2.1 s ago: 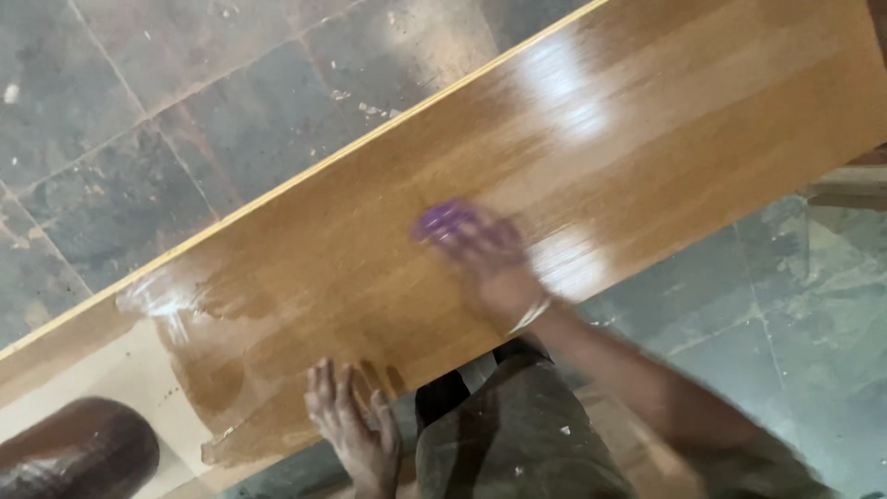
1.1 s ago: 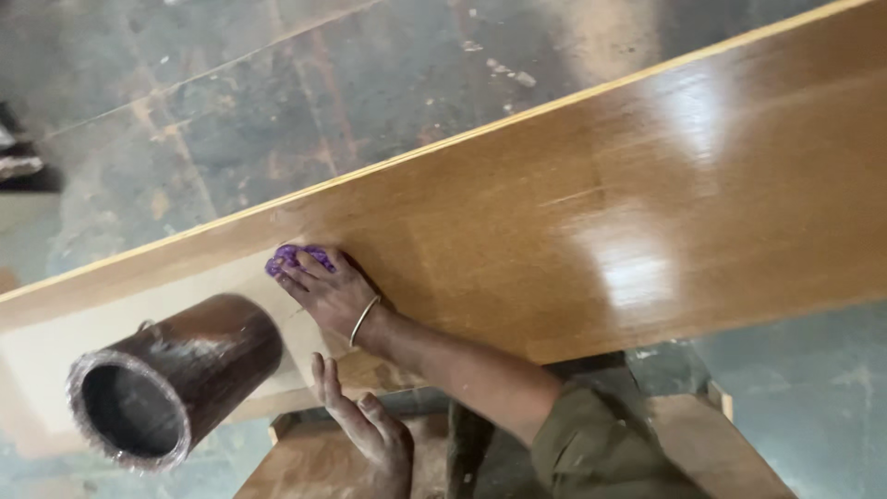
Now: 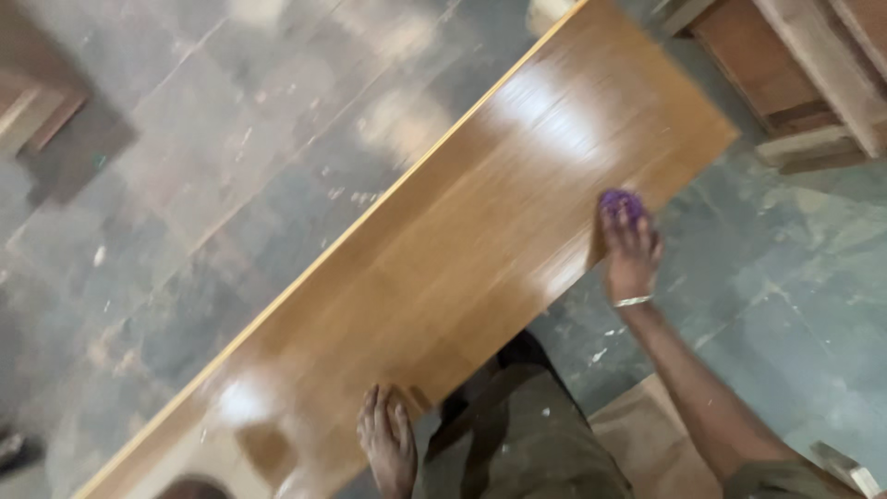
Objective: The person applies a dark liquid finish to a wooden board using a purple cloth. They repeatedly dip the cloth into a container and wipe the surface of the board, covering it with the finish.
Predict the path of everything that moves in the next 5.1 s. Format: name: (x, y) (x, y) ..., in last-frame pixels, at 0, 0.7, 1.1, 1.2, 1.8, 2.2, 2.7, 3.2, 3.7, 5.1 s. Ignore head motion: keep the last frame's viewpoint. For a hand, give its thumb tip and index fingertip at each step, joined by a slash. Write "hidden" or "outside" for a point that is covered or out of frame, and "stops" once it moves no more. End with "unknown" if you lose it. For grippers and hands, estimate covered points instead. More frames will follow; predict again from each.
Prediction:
purple cloth: (621, 208) outside outside outside (329, 419) (318, 449) outside outside outside outside
dark metal can of finish: (191, 489) outside (218, 489) (227, 475) (352, 362) (356, 344) (386, 333) stops
left hand: (398, 412)/(383, 395) outside outside outside (308, 432)/(282, 416) (286, 452)/(282, 421) outside outside outside outside
right hand: (614, 252)/(608, 217) outside outside outside (338, 417)/(317, 400) (335, 453)/(315, 433) outside outside outside outside

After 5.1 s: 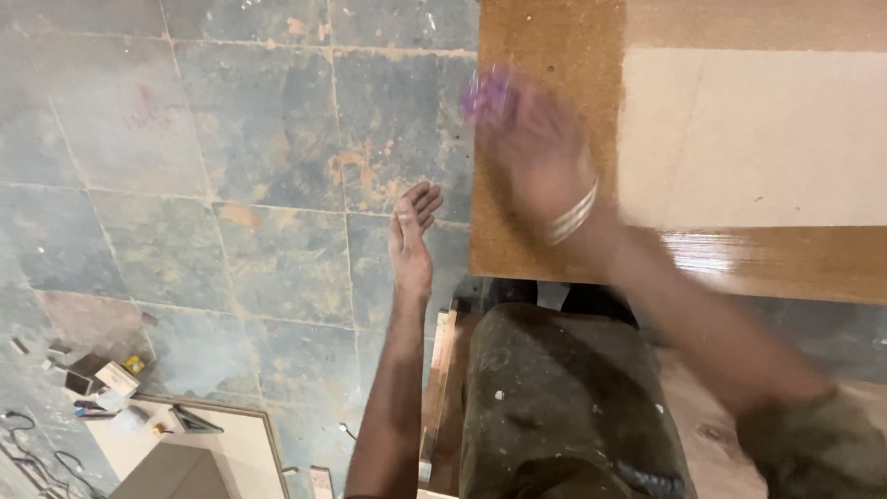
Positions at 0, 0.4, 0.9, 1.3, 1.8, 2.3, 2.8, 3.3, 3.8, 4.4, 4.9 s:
purple cloth: (491, 97) (709, 261) outside (530, 178) outside (501, 135) outside (882, 67) (836, 35) outside outside
left hand: (399, 200)/(424, 182) (543, 185)/(517, 148) (645, 208)/(612, 170) (608, 239)/(562, 175) (697, 245)/(675, 209) (503, 226)/(469, 185) (684, 186)/(658, 151) (621, 183)/(588, 150) (658, 189)/(618, 151) (646, 197)/(605, 164) (675, 185)/(641, 151)
right hand: (509, 162)/(479, 128) (711, 308)/(704, 275) outside (528, 219)/(515, 181) outside (486, 175)/(470, 136) outside (834, 123)/(863, 62) (817, 120)/(824, 52) outside (741, 71)/(733, 17)

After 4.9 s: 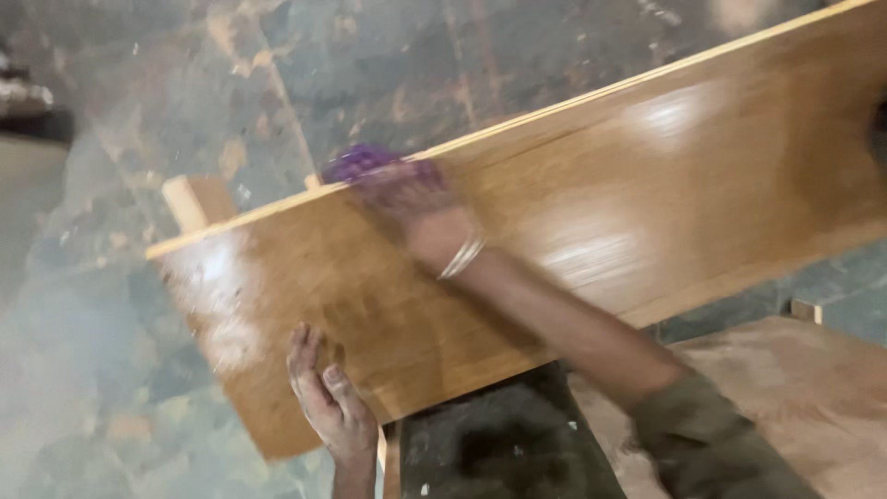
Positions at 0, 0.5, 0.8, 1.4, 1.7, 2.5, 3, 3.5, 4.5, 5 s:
purple cloth: (366, 166) (832, 67) (851, 209) (373, 402) (182, 275) (588, 297) (839, 306) outside outside hidden
left hand: (330, 365)/(315, 332) (501, 317)/(479, 288) (499, 344)/(479, 316) (279, 473)/(265, 443) outside/(226, 486) (366, 444)/(366, 413) (783, 344)/(759, 324) outside/(867, 81) outside outside
right hand: (402, 216)/(368, 188) (801, 102)/(827, 48) (805, 250)/(831, 207) (395, 433)/(356, 422) (238, 297)/(190, 293) (598, 337)/(585, 306) (881, 299)/(864, 280) outside outside outside

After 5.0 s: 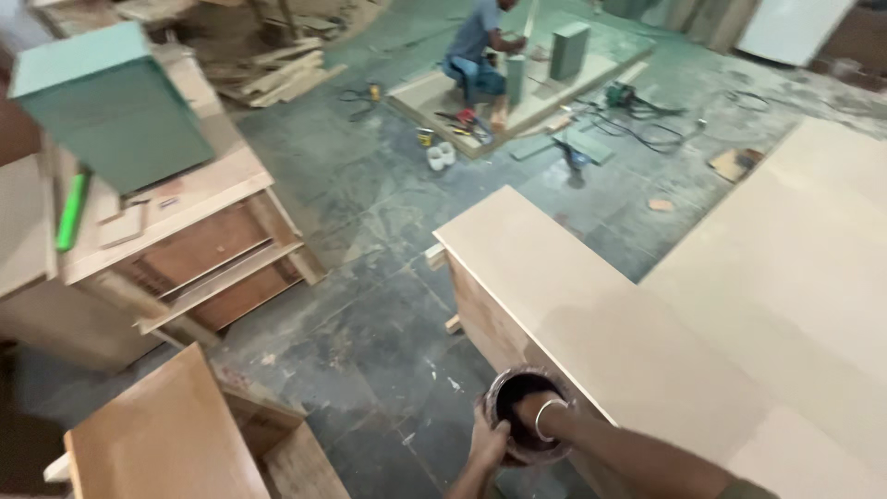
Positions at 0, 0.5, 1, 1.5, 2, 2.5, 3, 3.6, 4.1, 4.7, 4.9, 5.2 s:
dark metal can of finish: (528, 416) (576, 369) (629, 334) (638, 324) (635, 324) (629, 316) stops
left hand: (505, 424)/(480, 392) (551, 369)/(530, 332) (605, 334)/(581, 306) (623, 323)/(596, 294) (615, 324)/(587, 301) (615, 303)/(585, 303) (582, 293)/(585, 306) (587, 291)/(588, 301) (585, 295)/(584, 305) (585, 296)/(583, 306) (587, 298)/(583, 307) (591, 300)/(580, 307)
right hand: (528, 423)/(522, 413) (572, 379)/(572, 374) (607, 358)/(613, 354) (626, 343)/(626, 340) (616, 348)/(613, 345) (618, 324)/(610, 321) (616, 320)/(604, 318) (618, 324)/(622, 324) (605, 324)/(613, 323) (601, 318)/(607, 317) (608, 317)/(611, 313) (614, 322)/(605, 315)

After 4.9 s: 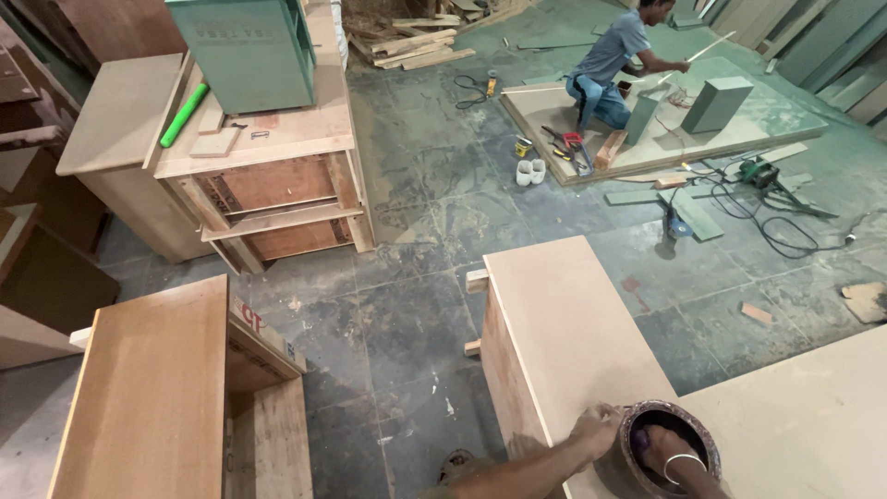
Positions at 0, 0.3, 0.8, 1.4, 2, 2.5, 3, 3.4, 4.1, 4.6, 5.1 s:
purple cloth: (642, 439) (644, 442) (647, 446) (658, 448) (655, 450) (651, 456) (648, 463) (691, 478) (683, 466) (701, 485) (569, 476)
left hand: (619, 410)/(612, 415) (624, 412)/(609, 411) (618, 407)/(616, 413) (624, 393)/(624, 402) (634, 396)/(632, 405) (631, 411)/(629, 417) (635, 441)/(637, 417) (638, 441)/(635, 413) (648, 439)/(630, 408) (617, 473)/(609, 434) outside/(567, 474)
right hand: (637, 437)/(642, 433) (642, 444)/(635, 429) (649, 446)/(653, 448) (664, 432)/(662, 430) (649, 450)/(660, 452) (650, 456)/(654, 463) (636, 463)/(666, 462) (681, 465)/(689, 467) (687, 457)/(691, 450) (709, 489)/(719, 474) (583, 486)/(574, 464)

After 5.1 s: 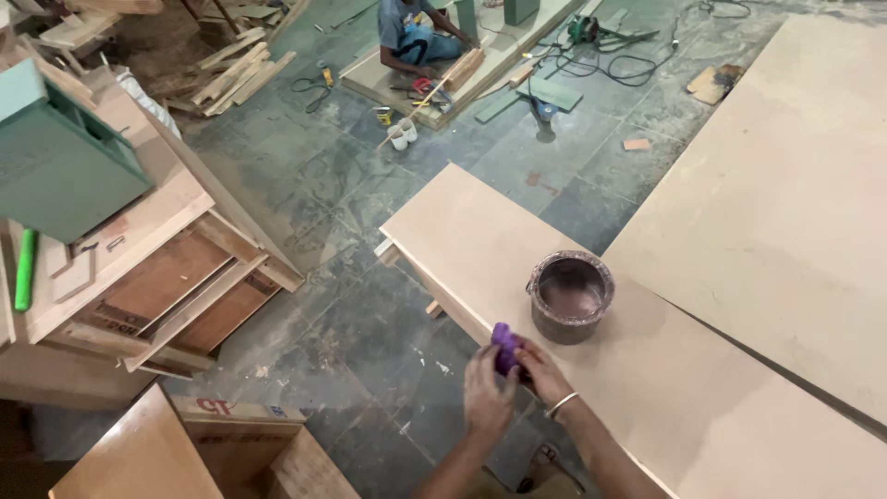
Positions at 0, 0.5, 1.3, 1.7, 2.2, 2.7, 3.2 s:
purple cloth: (504, 349) (473, 445) (507, 490) (519, 492) outside outside outside
left hand: (515, 368)/(495, 349) (464, 453)/(464, 448) (481, 487)/(469, 471) (471, 494)/(467, 473) outside/(461, 496) outside outside
right hand: (523, 351)/(512, 340) (488, 436)/(492, 431) (525, 476)/(523, 463) (524, 457)/(515, 450) (563, 498)/(550, 489) outside outside

